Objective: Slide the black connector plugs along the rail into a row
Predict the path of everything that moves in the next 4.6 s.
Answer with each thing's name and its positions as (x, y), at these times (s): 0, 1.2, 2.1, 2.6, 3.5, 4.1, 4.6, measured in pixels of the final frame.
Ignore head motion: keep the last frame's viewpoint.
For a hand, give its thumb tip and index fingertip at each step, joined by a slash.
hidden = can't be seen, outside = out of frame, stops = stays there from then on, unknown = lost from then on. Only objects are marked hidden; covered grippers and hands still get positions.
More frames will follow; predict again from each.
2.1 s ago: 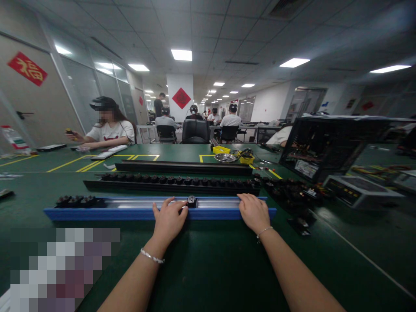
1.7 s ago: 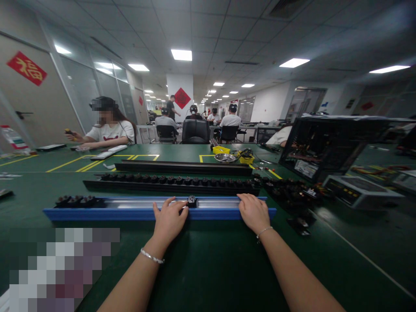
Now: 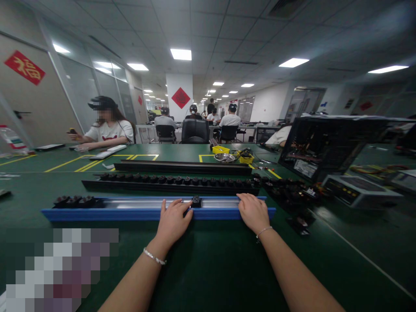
black connector plug: (196, 202) (202, 202) (203, 202) stops
left hand: (192, 209)/(192, 203) (196, 213)/(198, 203) stops
right hand: (242, 201)/(237, 195) (243, 201)/(237, 195) (241, 201)/(236, 194) (215, 213)/(208, 205) (216, 214)/(208, 208) (217, 215)/(209, 208) (209, 203)/(213, 194)

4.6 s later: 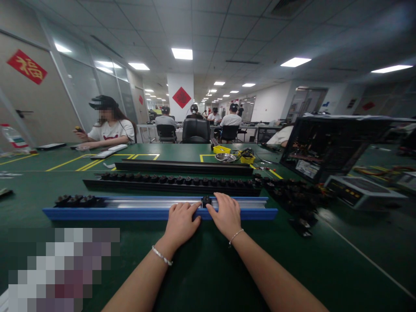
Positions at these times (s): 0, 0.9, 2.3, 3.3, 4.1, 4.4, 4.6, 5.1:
black connector plug: (207, 202) (211, 201) (216, 202) (219, 201) (221, 201) (222, 202) stops
right hand: (210, 204)/(214, 194) (210, 202)/(212, 198) (215, 203)/(216, 200) (218, 203)/(220, 199) (221, 202)/(222, 198) (222, 202)/(223, 199) stops

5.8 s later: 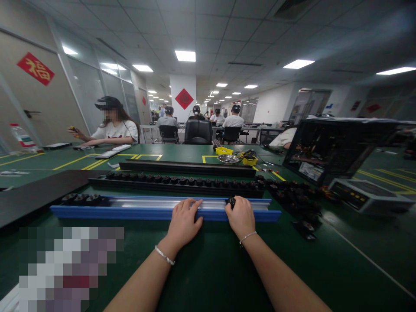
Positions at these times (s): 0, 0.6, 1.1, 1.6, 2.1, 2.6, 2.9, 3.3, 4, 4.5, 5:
black connector plug: (231, 203) (233, 202) (233, 202) (236, 203) (238, 202) (240, 202) (241, 201) (242, 202) (245, 202) (247, 201) (249, 203)
left hand: (201, 216)/(202, 201) (200, 216)/(200, 208) (199, 214)/(199, 210) stops
right hand: (230, 203)/(230, 203) (231, 203)/(232, 202) (232, 203)/(233, 200) (234, 203)/(235, 204) (235, 204)/(238, 196) (238, 203)/(240, 196) (239, 203)/(240, 196) (240, 204)/(242, 195) (244, 204)/(245, 195) (245, 204)/(247, 195) (246, 204)/(248, 199)

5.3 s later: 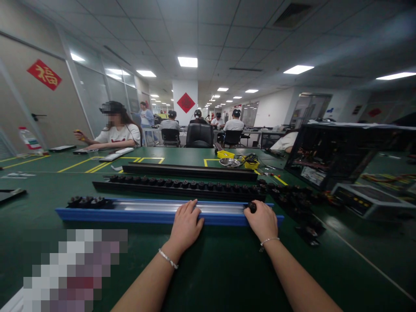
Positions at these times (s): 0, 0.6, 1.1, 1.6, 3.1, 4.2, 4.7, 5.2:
black connector plug: (253, 207) (255, 207) (256, 206) (258, 207) (265, 207) (269, 206) (272, 207) (275, 207)
right hand: (250, 208)/(251, 203) (251, 209)/(254, 203) (253, 209)/(256, 202) (255, 208)/(259, 201) (262, 208)/(265, 201) (267, 208)/(269, 201) (268, 208)/(272, 203) (270, 207)/(275, 203)

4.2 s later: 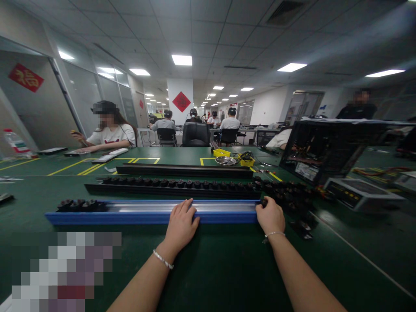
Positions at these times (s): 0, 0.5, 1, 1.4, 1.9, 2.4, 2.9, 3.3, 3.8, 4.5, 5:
black connector plug: (264, 203) (267, 203) (269, 203) (274, 203) (284, 204) (283, 211) stops
right hand: (262, 205)/(265, 198) (263, 205)/(267, 199) (265, 204)/(270, 199) (269, 203)/(274, 199) (279, 205)/(285, 201) (280, 214)/(280, 207) (276, 205)/(274, 197) (235, 205)/(231, 197) stops

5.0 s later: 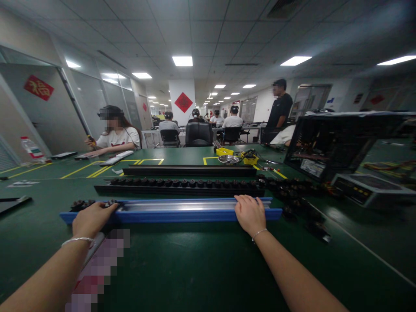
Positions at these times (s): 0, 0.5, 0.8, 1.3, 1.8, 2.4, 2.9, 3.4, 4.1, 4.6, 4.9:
black connector plug: (114, 205) (120, 205) (121, 205) (124, 206) (128, 207) (131, 208) (133, 208) (134, 207) (138, 207) (141, 207) (142, 207)
left hand: (119, 202)/(108, 209) (124, 202)/(113, 210) (126, 202)/(114, 210) (128, 204)/(117, 212) (132, 206)/(122, 214) (135, 205)/(125, 212) (136, 205)/(127, 213) (137, 206)/(128, 211) (142, 206)/(133, 211) (144, 206)/(135, 212) (146, 206)/(137, 211)
right hand: (239, 203)/(234, 197) (239, 202)/(234, 197) (239, 202)/(234, 197) (240, 203)/(237, 202) (242, 206)/(240, 205) stops

